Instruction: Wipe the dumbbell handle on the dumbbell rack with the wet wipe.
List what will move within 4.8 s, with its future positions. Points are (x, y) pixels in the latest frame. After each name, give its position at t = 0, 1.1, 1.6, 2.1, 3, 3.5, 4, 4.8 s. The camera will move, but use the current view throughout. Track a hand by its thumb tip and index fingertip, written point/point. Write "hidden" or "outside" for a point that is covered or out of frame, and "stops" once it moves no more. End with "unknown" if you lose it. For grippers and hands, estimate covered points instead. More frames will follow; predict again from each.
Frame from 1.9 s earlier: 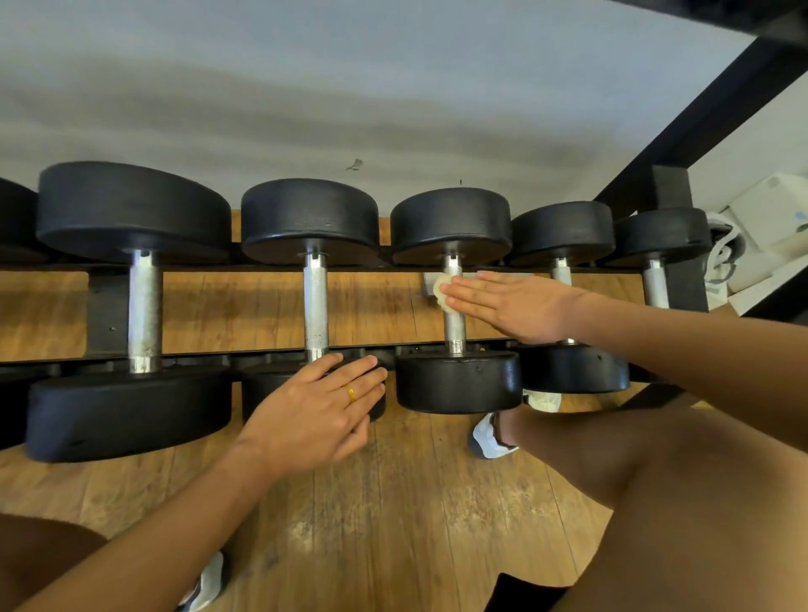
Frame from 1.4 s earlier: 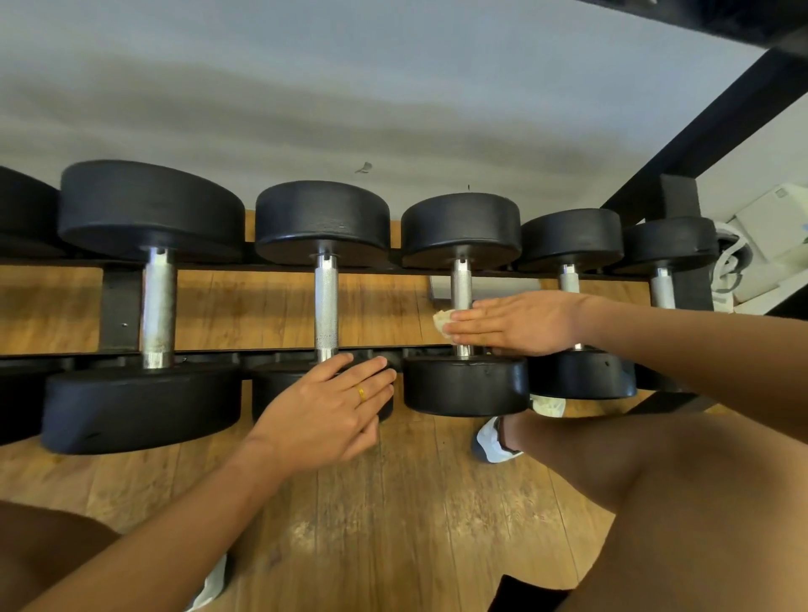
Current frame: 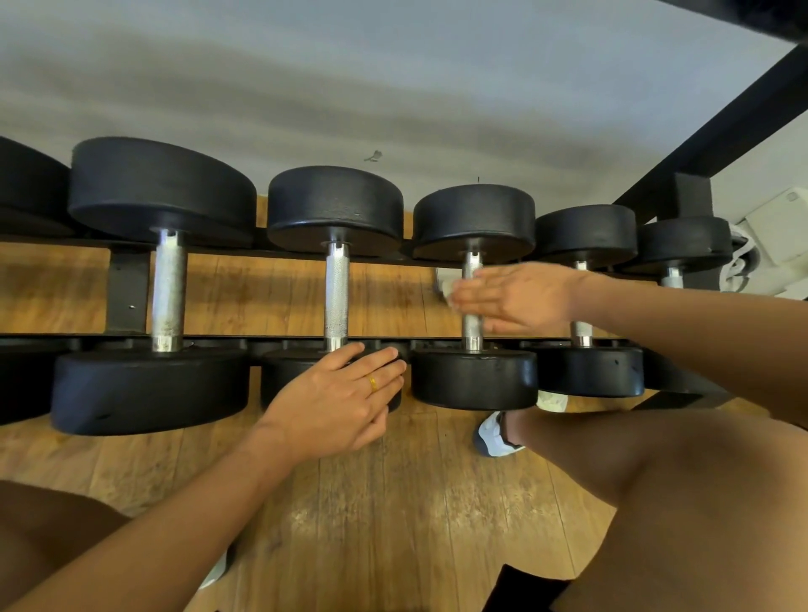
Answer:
white wet wipe: (449, 290) (457, 304) (380, 284) (365, 268) (353, 265) (357, 269) (355, 264) (357, 289)
left hand: (387, 404)/(396, 373) (365, 413)/(384, 375) (256, 399)/(272, 350) (256, 405)/(264, 345) (254, 395)/(248, 348) (243, 401)/(248, 361) (216, 401)/(231, 371) (212, 400)/(231, 372)
right hand: (481, 322)/(454, 301) (470, 309)/(451, 299) (387, 282)/(380, 270) (375, 264)/(379, 248) (359, 267)/(354, 253) (358, 265)/(362, 256) (356, 259)/(354, 247) (355, 282)/(348, 275)

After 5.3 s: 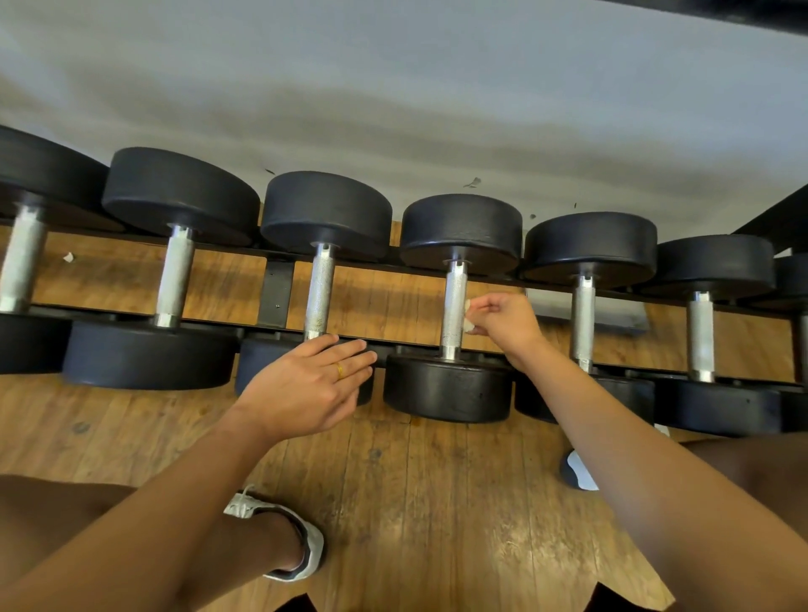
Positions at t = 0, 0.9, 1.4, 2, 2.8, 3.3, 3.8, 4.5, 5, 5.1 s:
white wet wipe: (468, 317) (473, 283) (463, 309) (458, 347) (459, 308) (456, 348) (458, 349) (442, 285) (442, 290) (443, 279)
right hand: (468, 313)/(465, 307) (478, 281)/(479, 272) (466, 301)/(462, 299) (461, 345)/(459, 342) (464, 297)/(458, 298) (465, 344)/(462, 349) (456, 346)/(458, 345) (479, 320)/(442, 292) (486, 329)/(445, 301) (479, 321)/(445, 284)

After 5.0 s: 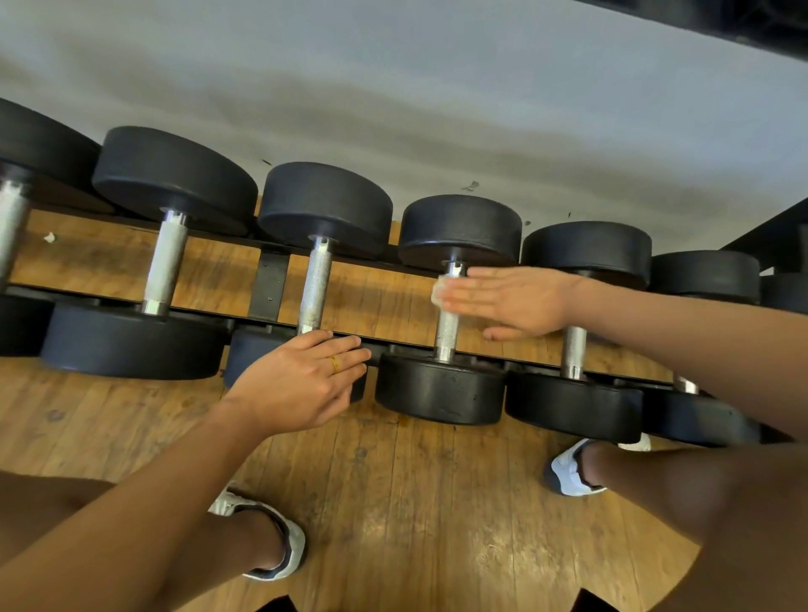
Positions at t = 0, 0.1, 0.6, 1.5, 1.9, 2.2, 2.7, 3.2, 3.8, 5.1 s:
white wet wipe: (439, 290) (441, 279) (437, 294) (438, 272) (431, 277) (424, 323) (433, 281) (425, 343) (371, 286) (337, 255)
left hand: (349, 386)/(359, 365) (348, 385)/(359, 364) (349, 386)/(360, 365) (350, 385)/(360, 364) (350, 387)/(360, 365) (350, 386)/(360, 366) (351, 385)/(361, 365) (350, 386)/(362, 365) (326, 377)/(338, 346) (318, 370)/(321, 328)
right hand: (481, 331)/(442, 301) (475, 323)/(443, 285) (477, 329)/(441, 304) (458, 310)/(438, 277) (457, 315)/(428, 290) (457, 348)/(423, 332) (454, 321)/(430, 302) (456, 356)/(426, 350) (380, 283)/(377, 270) (338, 256)/(346, 253)

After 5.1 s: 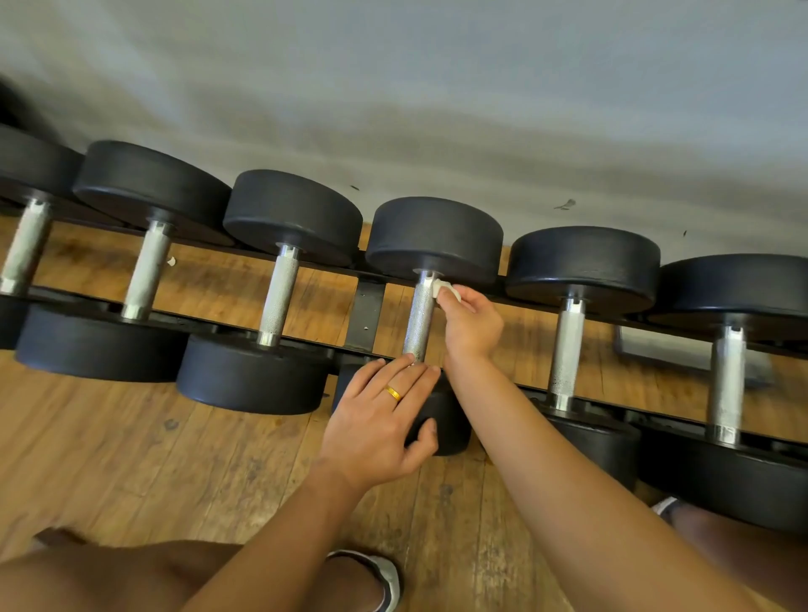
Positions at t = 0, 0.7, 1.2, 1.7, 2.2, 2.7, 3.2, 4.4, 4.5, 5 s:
white wet wipe: (442, 289) (443, 289) (440, 294) (445, 291) (440, 298) (441, 292) (443, 292) (428, 367) (430, 356) (435, 295)
left hand: (429, 416)/(431, 369) (429, 415)/(431, 369) (428, 415)/(432, 366) (298, 364)/(296, 331) (296, 363)/(296, 342) (296, 361)/(298, 335) (298, 382)/(303, 343) stops
right hand: (444, 290)/(452, 287) (447, 290)/(445, 280) (441, 297)/(437, 290) (440, 293)/(441, 284) (445, 302)/(445, 287) (442, 291)/(442, 280) (443, 290)/(443, 279) (426, 368)/(424, 355) (430, 355)/(426, 344) (435, 287)/(439, 277)

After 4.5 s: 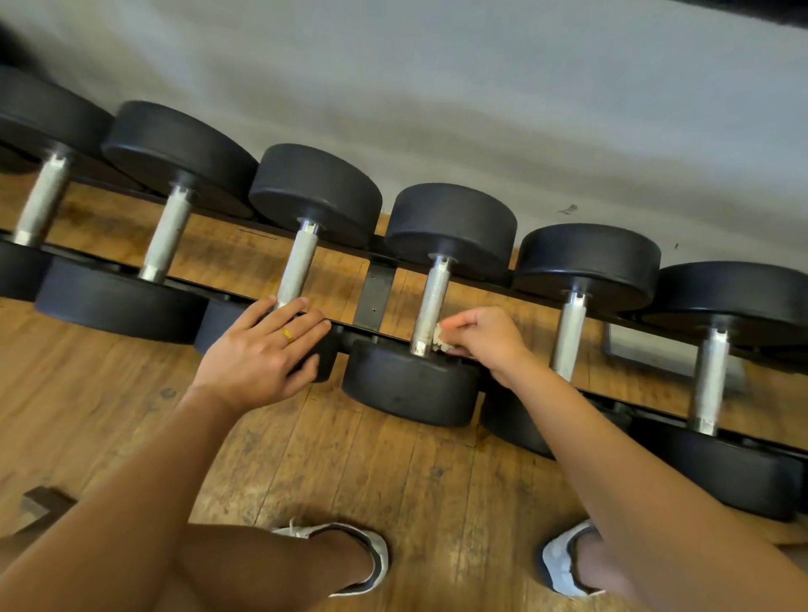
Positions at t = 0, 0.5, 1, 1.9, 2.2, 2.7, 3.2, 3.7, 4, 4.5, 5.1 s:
white wet wipe: (439, 337) (448, 280) (441, 306) (450, 266) (443, 281) (427, 325) (429, 340) (426, 272) (417, 314) (406, 337) (411, 275)
right hand: (439, 335)/(437, 325) (449, 271)/(453, 263) (439, 301)/(437, 295) (454, 275)/(457, 264) (443, 283)/(444, 275) (430, 323)/(429, 319) (427, 334)/(426, 331) (471, 314)/(427, 280) (478, 326)/(422, 314) (470, 343)/(414, 337) (425, 319)/(411, 274)

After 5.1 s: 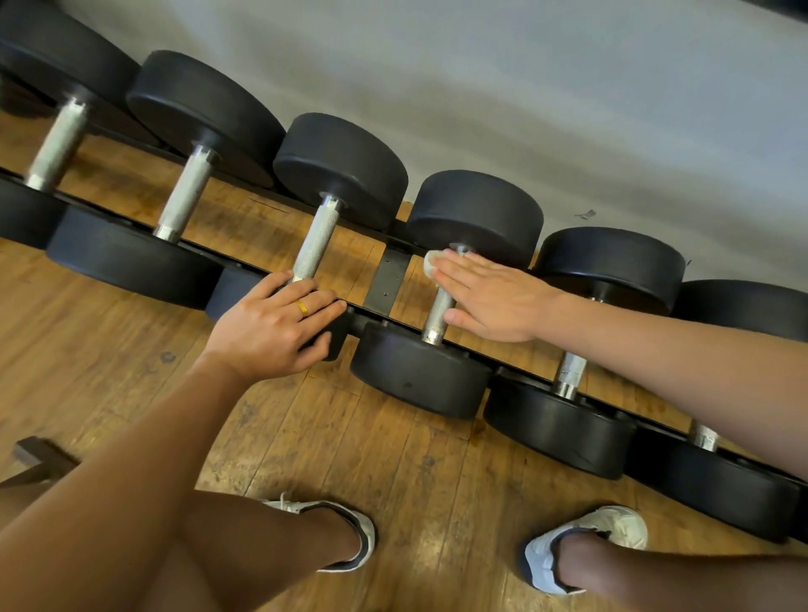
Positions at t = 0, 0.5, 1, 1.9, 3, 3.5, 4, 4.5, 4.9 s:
white wet wipe: (432, 262) (429, 270) (432, 260) (420, 300) (348, 227) (346, 219) (340, 214) (341, 217) (353, 219)
left hand: (328, 327)/(339, 297) (329, 326)/(339, 296) (329, 327)/(339, 298) (330, 329)/(340, 302) (229, 117)/(257, 106) (216, 132)/(265, 120) (198, 139)/(257, 116) (199, 126)/(251, 122) (202, 140)/(260, 131)
right hand: (443, 309)/(431, 262) (442, 302)/(429, 271) (443, 293)/(431, 262) (446, 330)/(423, 314) (349, 235)/(348, 216) (345, 227)/(342, 217) (338, 225)/(337, 206) (336, 225)/(343, 217) (346, 231)/(347, 214)

